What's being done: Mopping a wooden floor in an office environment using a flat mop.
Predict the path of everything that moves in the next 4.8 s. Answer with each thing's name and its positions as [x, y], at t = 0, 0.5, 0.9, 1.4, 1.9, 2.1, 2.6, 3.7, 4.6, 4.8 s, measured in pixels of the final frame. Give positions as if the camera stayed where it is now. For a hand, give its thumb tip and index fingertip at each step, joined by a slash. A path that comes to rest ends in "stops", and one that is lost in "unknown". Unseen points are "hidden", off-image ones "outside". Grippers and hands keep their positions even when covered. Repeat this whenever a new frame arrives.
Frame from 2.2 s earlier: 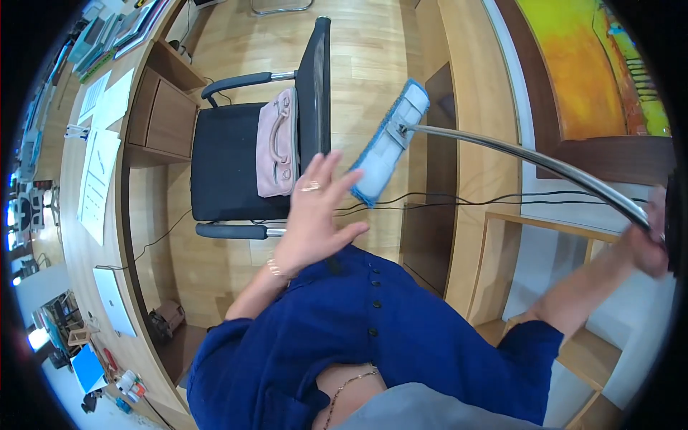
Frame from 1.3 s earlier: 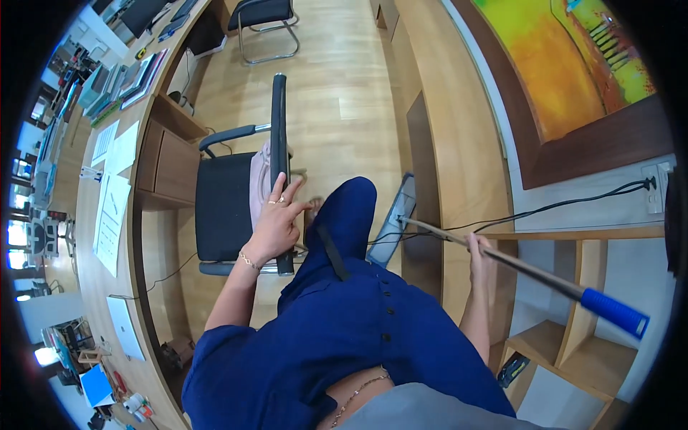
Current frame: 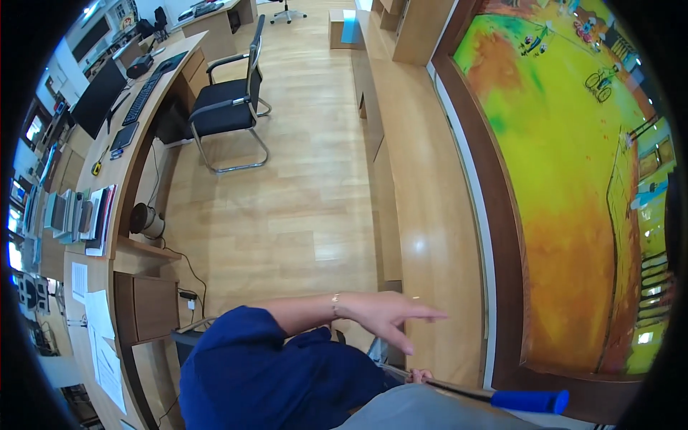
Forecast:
flat mop with blue pad and blue-grip metal pole: [385, 363] [384, 271] [423, 289] [373, 188] [331, 162] [325, 199] [303, 313] [331, 244] [301, 351] [312, 346]
left hand: [409, 355]/[446, 314] [413, 293]/[397, 272] [378, 182]/[377, 170] [266, 62]/[271, 60] [194, 22]/[207, 19] [206, 35]/[219, 34] [230, 160]/[243, 159] [313, 10]/[330, 17] [287, 244]/[282, 254] [300, 270]/[289, 281]
right hand: [414, 371]/[416, 378] [383, 329]/[381, 338] [373, 285]/[372, 297] [321, 179]/[321, 191] [274, 116]/[278, 120] [285, 147]/[288, 150] [304, 269]/[297, 279] [326, 146]/[328, 149] [264, 220]/[267, 240] [263, 183]/[262, 204]

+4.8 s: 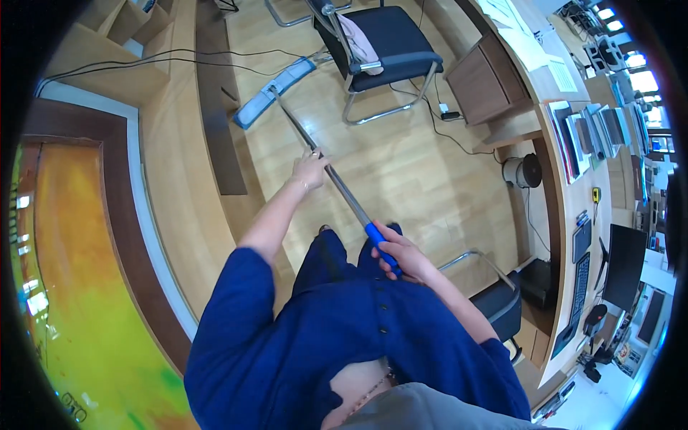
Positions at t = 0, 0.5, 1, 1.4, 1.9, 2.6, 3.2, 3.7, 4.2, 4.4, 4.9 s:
flat mop with blue pad and blue-grip metal pole: [274, 91] [330, 188] [420, 212] [462, 190] [485, 152] [496, 128] [475, 114] [496, 183] [489, 196] [470, 207] [527, 248]
left hand: [322, 172]/[331, 156] [400, 273]/[395, 269] [445, 316]/[442, 310] [455, 324]/[454, 318] [466, 257]/[466, 256] [429, 150]/[429, 135] [439, 212]/[441, 208] [459, 286]/[460, 284] [477, 282]/[477, 276] [447, 251]/[440, 247] [472, 307]/[470, 303]
right hand: [384, 247]/[379, 223] [491, 366]/[487, 349] [505, 411]/[504, 402] outside/[475, 426] [509, 357]/[511, 345] [504, 332]/[503, 324] [481, 318]/[480, 312] [490, 407]/[492, 400] [545, 405]/[551, 397] [563, 379]/[559, 365] outside

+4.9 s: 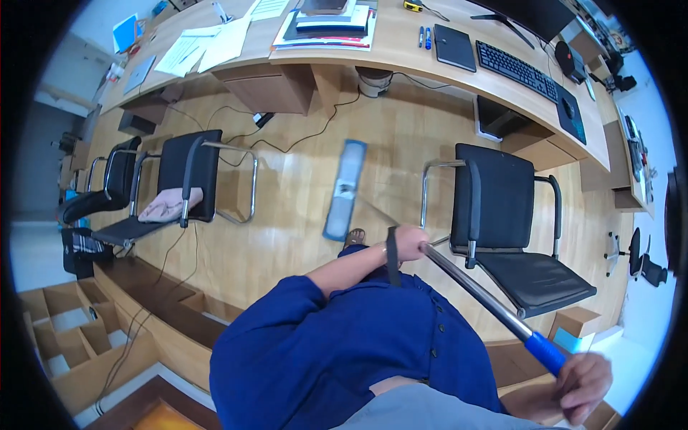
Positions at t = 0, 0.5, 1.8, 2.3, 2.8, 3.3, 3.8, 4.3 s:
flat mop with blue pad and blue-grip metal pole: [345, 190] [345, 112] [410, 99] [353, 138] [445, 282] [331, 342] [315, 407] [385, 341]
left hand: [422, 250]/[417, 249] [390, 204]/[388, 205] [458, 196]/[446, 189] [396, 217]/[383, 218] [468, 300]/[457, 300] [425, 320]/[420, 320] [363, 347]/[363, 351] [420, 272]/[417, 275]
right hand: [576, 411]/[568, 403] [477, 337]/[463, 339] [613, 304]/[600, 298] [528, 389]/[522, 360] outside outside outside [550, 389]/[550, 380]

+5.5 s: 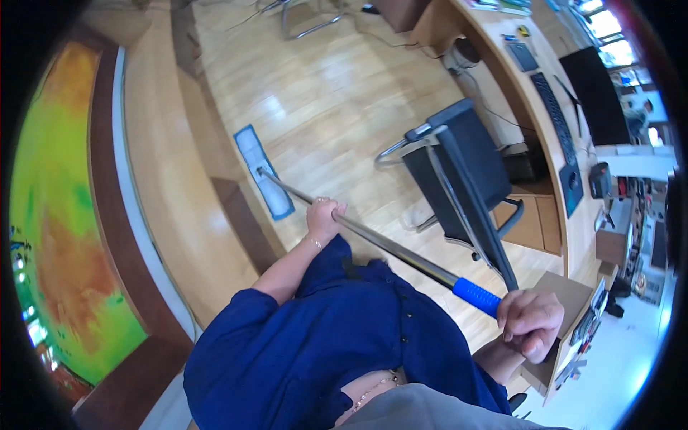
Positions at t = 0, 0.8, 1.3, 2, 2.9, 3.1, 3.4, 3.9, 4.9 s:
flat mop with blue pad and blue-grip metal pole: [263, 172] [360, 203] [375, 126] [358, 114] [349, 108] [345, 120] [343, 133] [385, 144] [488, 143]
black mesh-back chair with chrome frame: [462, 177] [469, 182] [478, 173] [456, 69] [455, 48] stops
left hand: [345, 208]/[334, 216] [399, 180]/[396, 164] [437, 129]/[427, 128] [377, 53]/[374, 56] [280, 80]/[281, 80] [296, 76]/[297, 79] [326, 75]/[326, 82] [397, 113]/[389, 120] [626, 191]/[623, 183]
right hand: [529, 357]/[516, 328] [508, 262]/[501, 258] [496, 275]/[489, 273] [466, 90]/[460, 89] [601, 139]/[596, 137] [618, 180]/[607, 180] [634, 221]/[623, 228] [618, 179]/[607, 149] [514, 25]/[505, 20]

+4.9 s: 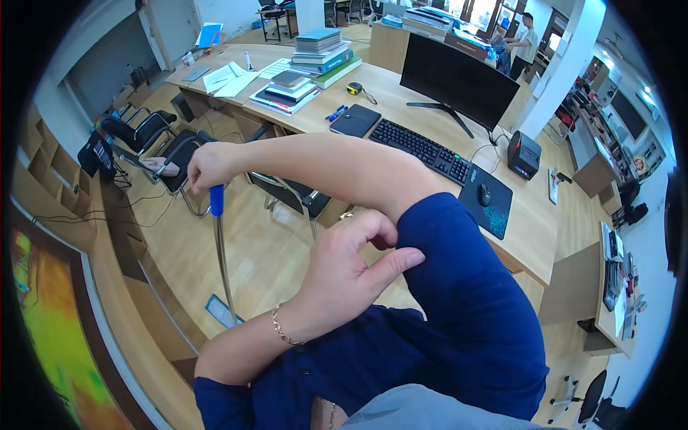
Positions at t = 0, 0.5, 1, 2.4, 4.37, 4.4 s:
flat mop with blue pad and blue-grip metal pole: [234, 320] [241, 321] [250, 305] [208, 316] [257, 377] [254, 385]
left hand: [410, 256]/[395, 249] [438, 275]/[424, 261] [371, 343]/[370, 277] [236, 314]/[269, 275] [350, 347]/[343, 349] [340, 357]/[334, 358]
right hand: [200, 197]/[202, 192] [221, 197]/[224, 197] [177, 224]/[186, 215] [135, 291]/[143, 285] [485, 338]/[485, 350] [465, 354]/[467, 363]

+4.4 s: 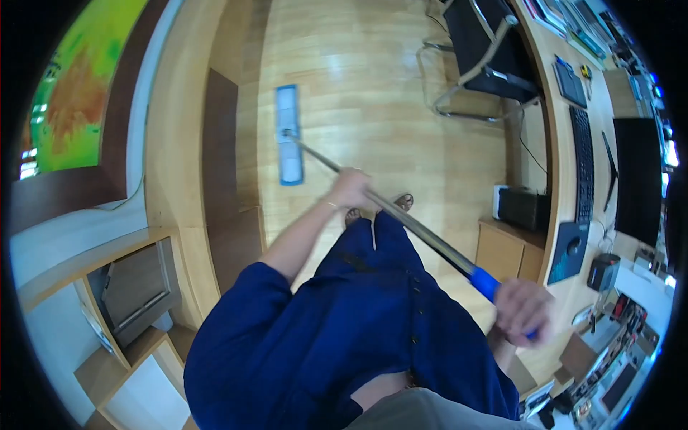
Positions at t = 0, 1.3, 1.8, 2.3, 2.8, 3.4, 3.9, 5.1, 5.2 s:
flat mop with blue pad and blue-grip metal pole: [288, 134] [517, 270] [539, 249] [485, 256] [324, 282] [387, 329] [499, 343] [318, 429] outside
left hand: [375, 198]/[368, 193] [492, 307]/[492, 305] [502, 280]/[503, 278] [497, 321]/[495, 320] [399, 289]/[394, 288] [401, 305]/[395, 307] [489, 351]/[489, 351] [370, 391]/[365, 395] [368, 394]/[362, 399]
right hand: [554, 331]/[529, 340] outside [519, 410]/[504, 408] outside outside outside outside outside outside

